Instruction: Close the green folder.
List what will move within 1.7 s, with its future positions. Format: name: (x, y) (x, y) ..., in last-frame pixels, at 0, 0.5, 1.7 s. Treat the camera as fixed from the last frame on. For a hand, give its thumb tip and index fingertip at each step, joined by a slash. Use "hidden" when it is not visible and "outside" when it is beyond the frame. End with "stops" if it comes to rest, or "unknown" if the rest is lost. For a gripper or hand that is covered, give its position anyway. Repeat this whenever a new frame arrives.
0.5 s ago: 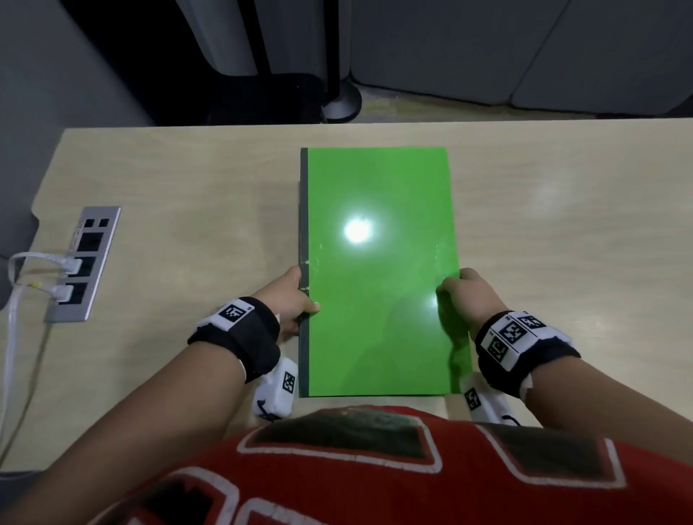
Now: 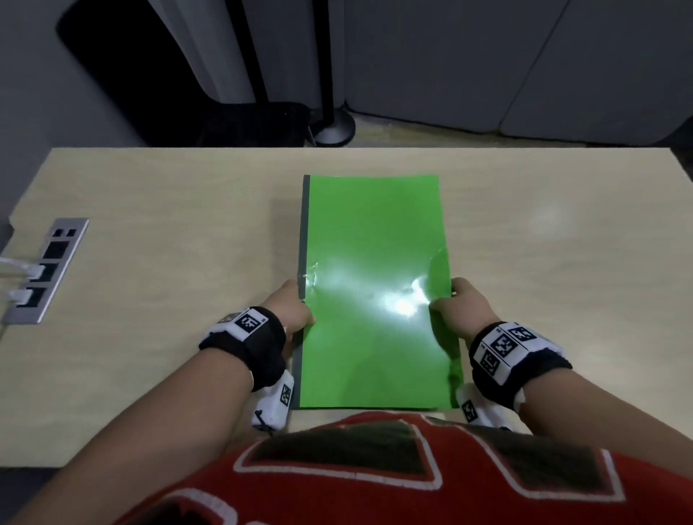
green folder with gray spine: (376, 290) (393, 303) (394, 303)
left hand: (312, 320)/(300, 297) (324, 323)/(313, 308) (335, 376)/(357, 288)
right hand: (439, 304)/(439, 293) (457, 319)/(462, 312) (403, 381)/(407, 295)

